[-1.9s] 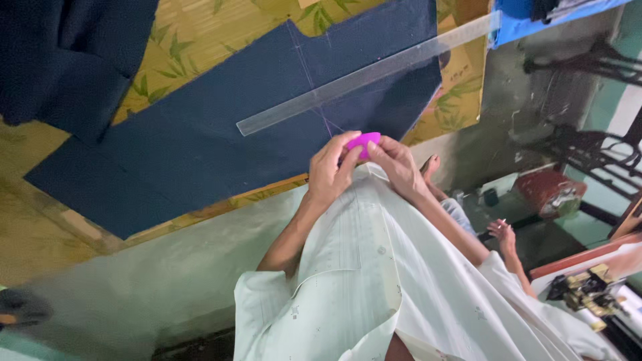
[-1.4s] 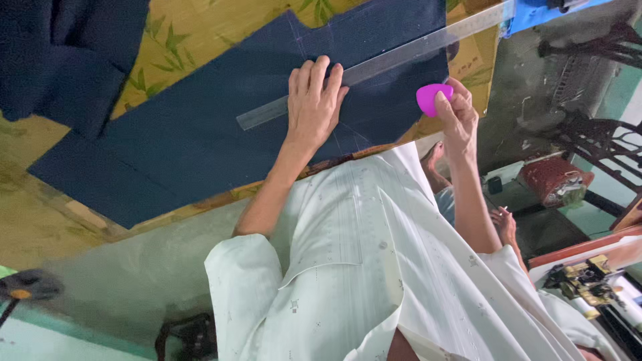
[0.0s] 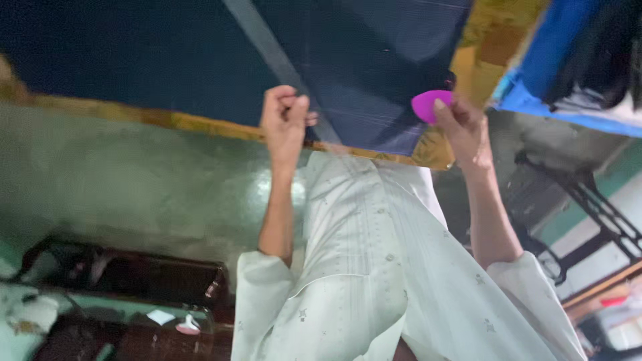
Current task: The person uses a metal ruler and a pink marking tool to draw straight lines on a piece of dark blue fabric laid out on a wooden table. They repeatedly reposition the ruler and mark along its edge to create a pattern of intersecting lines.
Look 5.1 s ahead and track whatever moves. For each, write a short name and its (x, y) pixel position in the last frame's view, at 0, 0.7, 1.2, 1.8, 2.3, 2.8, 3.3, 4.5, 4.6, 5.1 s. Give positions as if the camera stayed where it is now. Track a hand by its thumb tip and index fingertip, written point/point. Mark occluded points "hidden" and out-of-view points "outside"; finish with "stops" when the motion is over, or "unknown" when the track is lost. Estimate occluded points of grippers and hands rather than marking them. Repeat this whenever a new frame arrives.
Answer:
pink triangular tailor's chalk: (431, 105) (439, 85) (443, 85) (435, 89) (432, 91) (409, 103) (352, 115) (359, 97) (359, 108) (414, 94)
long metal ruler: (281, 68) (302, 81) (314, 89) (319, 86) (318, 86) (316, 86) hidden hidden hidden hidden
dark blue cut fabric panel: (236, 65) (236, 65) (240, 76) (236, 72) (235, 72) (232, 73) (223, 68) (224, 70) (224, 67) (223, 61)
left hand: (303, 98)/(295, 91) (316, 119)/(286, 79) (329, 124)/(300, 72) (330, 124)/(305, 69) (330, 125)/(306, 69) (331, 124)/(306, 67) (328, 114)/(299, 60) (316, 98)/(295, 74) (315, 97)/(294, 74) (308, 88)/(292, 78)
right hand: (437, 103)/(431, 100) (443, 85)/(447, 92) (447, 83)/(446, 89) (439, 86)/(435, 90) (434, 89)/(430, 90) (412, 103)/(409, 107) (353, 126)/(352, 122) (358, 101)/(360, 81) (363, 115)/(362, 96) (418, 99)/(426, 78)

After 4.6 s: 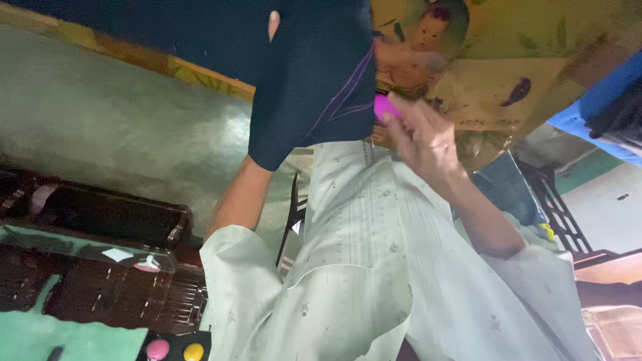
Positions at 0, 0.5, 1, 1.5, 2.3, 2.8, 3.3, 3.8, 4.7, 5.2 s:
pink triangular tailor's chalk: (386, 107) (446, 98) (458, 108) (466, 104) (478, 113) (416, 97) (487, 107) (481, 152) (461, 168) (506, 134)
long metal ruler: hidden hidden (312, 23) (312, 23) outside (493, 53) (455, 110) (469, 149) (482, 167) (522, 129)
dark blue cut fabric panel: (231, 30) (231, 22) (238, 50) (352, 26) (352, 26) (352, 26) (373, 29) (354, 25) outside outside
left hand: (338, 87)/(318, 54) (333, 76)/(314, 58) (380, 62)/(359, 52) (365, 46)/(366, 39) (264, 54)/(246, 40) (384, 113)/(390, 98) outside outside outside outside
right hand: (388, 116)/(393, 95) (450, 105)/(463, 82) (469, 111)/(467, 95) (477, 109)/(471, 100) (487, 114)/(478, 108) (425, 100)/(418, 80) (495, 114)/(486, 110) (488, 159)/(482, 154) (473, 177)/(472, 161) (521, 144)/(514, 129)

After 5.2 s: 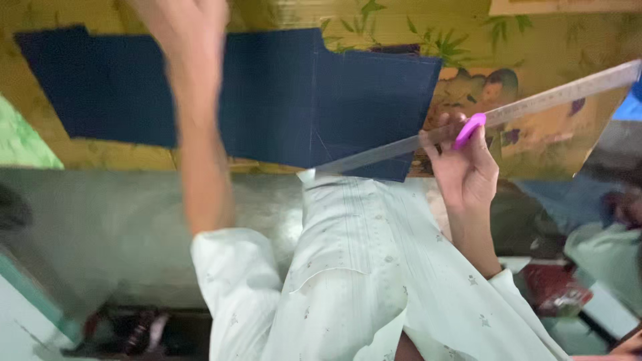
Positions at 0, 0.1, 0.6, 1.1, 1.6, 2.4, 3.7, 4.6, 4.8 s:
pink triangular tailor's chalk: (469, 129) (479, 119) (377, 155) (437, 156) (523, 50) outside outside outside outside
long metal ruler: (476, 121) (463, 119) (367, 147) (305, 128) (403, 67) (281, 96) (324, 23) (320, 14) (320, 12)
left hand: (227, 10)/(223, 16) (216, 60)/(220, 63) (322, 175)/(329, 146) (316, 151)/(316, 147) (394, 106)/(379, 101) (300, 107)/(300, 107) (318, 30)/(327, 28) (322, 16)/(329, 21) (323, 15)/(330, 22)
right hand: (487, 132)/(474, 124) (491, 123)/(475, 114) (390, 150)/(368, 141) (446, 153)/(435, 152) (539, 46)/(526, 46) outside outside outside outside

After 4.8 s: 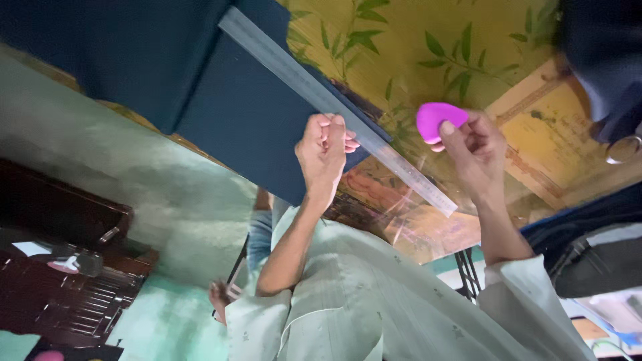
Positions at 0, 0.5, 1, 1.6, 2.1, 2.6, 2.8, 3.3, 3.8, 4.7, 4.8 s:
pink triangular tailor's chalk: (440, 121) (422, 111) (400, 98) (343, 73) (324, 63) (324, 63) (321, 61) (321, 61) (321, 65) (330, 58) (331, 57)
right hand: (446, 127)/(445, 117) (427, 119)/(439, 87) (406, 106)/(415, 76) (349, 83)/(349, 52) (327, 73)/(323, 44) (331, 70)/(327, 45) (328, 70)/(325, 42) (326, 68)/(323, 41) (329, 69)/(323, 51) (336, 65)/(328, 40) (336, 65)/(328, 41)

